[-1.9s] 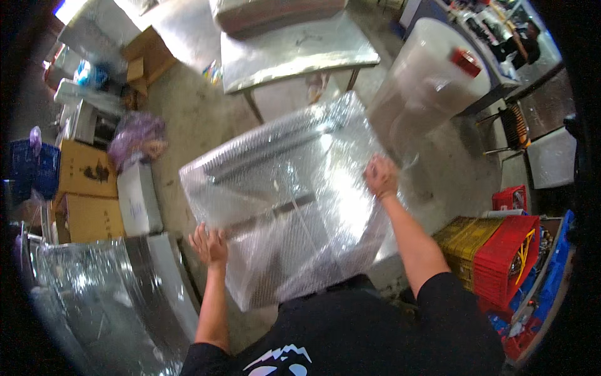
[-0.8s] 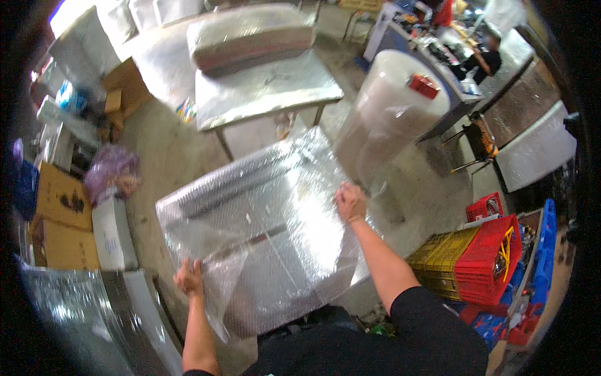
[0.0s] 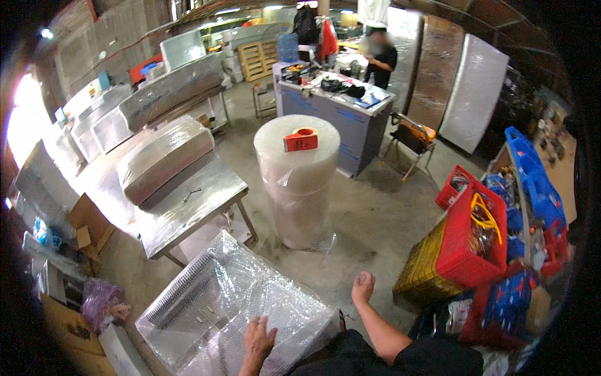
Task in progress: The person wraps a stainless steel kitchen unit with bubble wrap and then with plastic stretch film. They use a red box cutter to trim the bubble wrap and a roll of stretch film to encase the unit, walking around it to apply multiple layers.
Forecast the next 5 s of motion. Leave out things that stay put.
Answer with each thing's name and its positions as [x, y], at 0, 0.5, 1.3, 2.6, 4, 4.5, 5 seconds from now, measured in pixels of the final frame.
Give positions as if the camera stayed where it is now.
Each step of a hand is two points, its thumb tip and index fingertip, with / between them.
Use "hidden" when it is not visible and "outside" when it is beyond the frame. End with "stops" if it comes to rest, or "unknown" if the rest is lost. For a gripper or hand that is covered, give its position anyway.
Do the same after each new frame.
red tape dispenser: [301, 141] [301, 141] [351, 204] [391, 351] [314, 311] [314, 309] [309, 304]
left hand: [275, 332]/[264, 320] [302, 311]/[287, 297] [299, 308]/[285, 295] [377, 344]/[378, 347] [226, 244]/[226, 247] [251, 275]/[242, 267] [269, 292]/[264, 290]
right hand: [357, 279]/[363, 274] [308, 159]/[314, 142] [365, 199]/[355, 200] [391, 363]/[401, 339] [315, 325]/[322, 300] [316, 322]/[321, 300] [314, 318]/[319, 296]

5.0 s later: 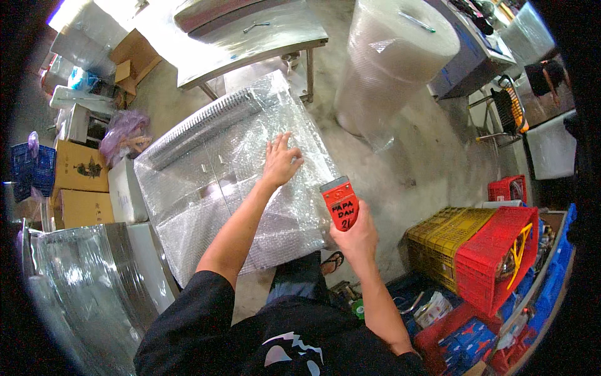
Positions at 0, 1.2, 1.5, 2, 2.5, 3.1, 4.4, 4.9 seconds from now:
red tape dispenser: [341, 204] [361, 265] [365, 282] [369, 302] [360, 310] [266, 321] [155, 243] [165, 233]
left hand: [301, 161]/[297, 157] [299, 152]/[304, 139] [303, 152]/[307, 134] [334, 249]/[345, 237] [221, 248]/[217, 247] [210, 299]/[218, 292] [137, 139]/[138, 144] [166, 206]/[168, 207]
right hand: [336, 223]/[357, 201] [359, 281]/[372, 265] [387, 270]/[397, 264] [363, 313]/[369, 309] [354, 316]/[360, 313] [262, 332]/[277, 319] [156, 256]/[159, 238] [163, 247]/[171, 229]

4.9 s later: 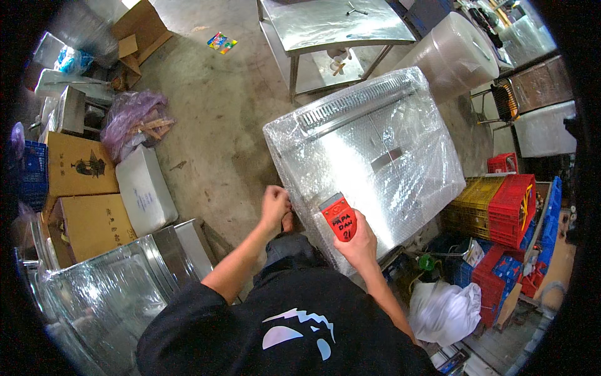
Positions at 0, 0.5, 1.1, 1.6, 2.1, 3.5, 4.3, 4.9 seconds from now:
red tape dispenser: [339, 217] [340, 210] [337, 209] [336, 231] [340, 243] [348, 285] [367, 303] [388, 287]
left hand: [286, 190]/[283, 191] [313, 206]/[305, 199] [313, 205]/[307, 193] [311, 203]/[293, 177] [308, 200]/[291, 162] [304, 195]/[303, 173] [330, 223]/[333, 198] [282, 116]/[270, 122]
right hand: [338, 235]/[355, 209] [339, 230]/[355, 205] [337, 228]/[352, 205] [335, 250]/[352, 227] [341, 261]/[356, 240] [348, 302]/[358, 285] [369, 299]/[371, 296] [380, 287]/[382, 286]

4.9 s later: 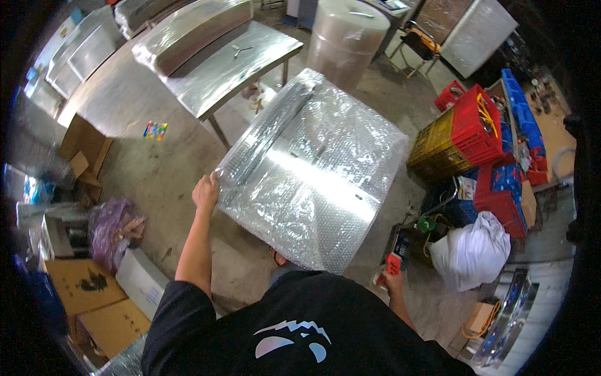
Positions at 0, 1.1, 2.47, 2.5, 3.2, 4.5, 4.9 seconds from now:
red tape dispenser: [393, 266] [417, 271] [411, 115] [409, 114] [388, 131] [331, 145] [329, 145]
left hand: [214, 174]/[209, 184] [322, 197]/[313, 190] [352, 130]/[342, 136] [359, 128]/[350, 134] [376, 144]/[378, 139] [268, 237]/[271, 234] [239, 250]/[235, 262]
right hand: [385, 270]/[388, 268] [411, 277]/[415, 270] [417, 128]/[414, 110] [415, 125]/[409, 105] [396, 129]/[380, 120] [344, 142]/[322, 137] [343, 142]/[320, 136]

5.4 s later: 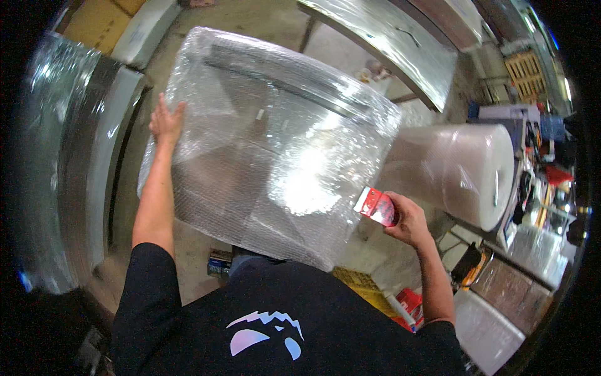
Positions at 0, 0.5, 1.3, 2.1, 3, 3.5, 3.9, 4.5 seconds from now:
red tape dispenser: [377, 207] [391, 211] [358, 246] [347, 263] [369, 287] [392, 281] [421, 281] [496, 263]
silver and green box cutter: [501, 184] [501, 184] [501, 184] [501, 184] [501, 184] [501, 184] [501, 184] [487, 169]
left hand: [183, 104]/[160, 94] [177, 103]/[156, 94] [356, 208]/[358, 188] [332, 258]/[335, 246] [363, 276]/[363, 268] [485, 244]/[490, 234] [491, 195]/[492, 180] [491, 165]/[489, 151]
right hand: [388, 226]/[388, 195] [400, 225]/[400, 204] [349, 251]/[358, 248] [338, 267]/[348, 267] [363, 286]/[368, 291] [388, 279]/[389, 283] [421, 278]/[420, 278] [496, 263]/[496, 266]

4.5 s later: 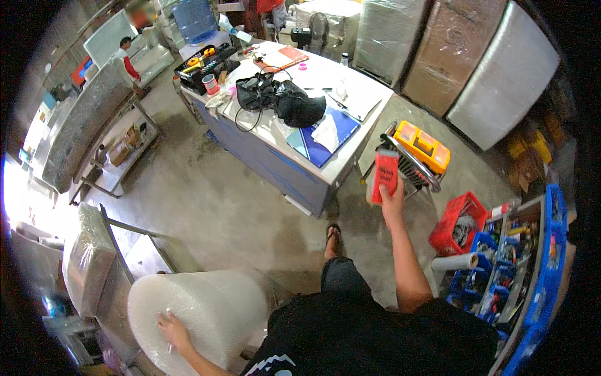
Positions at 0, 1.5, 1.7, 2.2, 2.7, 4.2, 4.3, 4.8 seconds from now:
red tape dispenser: [385, 175] [337, 112] [337, 112] [337, 112] [331, 109] [342, 107] stops
silver and green box cutter: [171, 331] [321, 128] [320, 125] [298, 138] hidden hidden hidden hidden
white cloth: [326, 133] [387, 144] [390, 132] [345, 95] [345, 90] stops
left hand: [170, 312]/[158, 314] [324, 146]/[324, 136] [321, 144]/[323, 135] [307, 151]/[304, 145] [312, 278]/[310, 274] [277, 290]/[269, 287] [270, 285]/[263, 282] [237, 269]/[232, 267]
right hand: [382, 185]/[394, 173] [397, 145]/[401, 141] [399, 133]/[402, 130] [355, 101]/[354, 95] [332, 108]/[331, 107] [268, 227]/[264, 226] [265, 222]/[261, 221] [209, 171]/[208, 171]

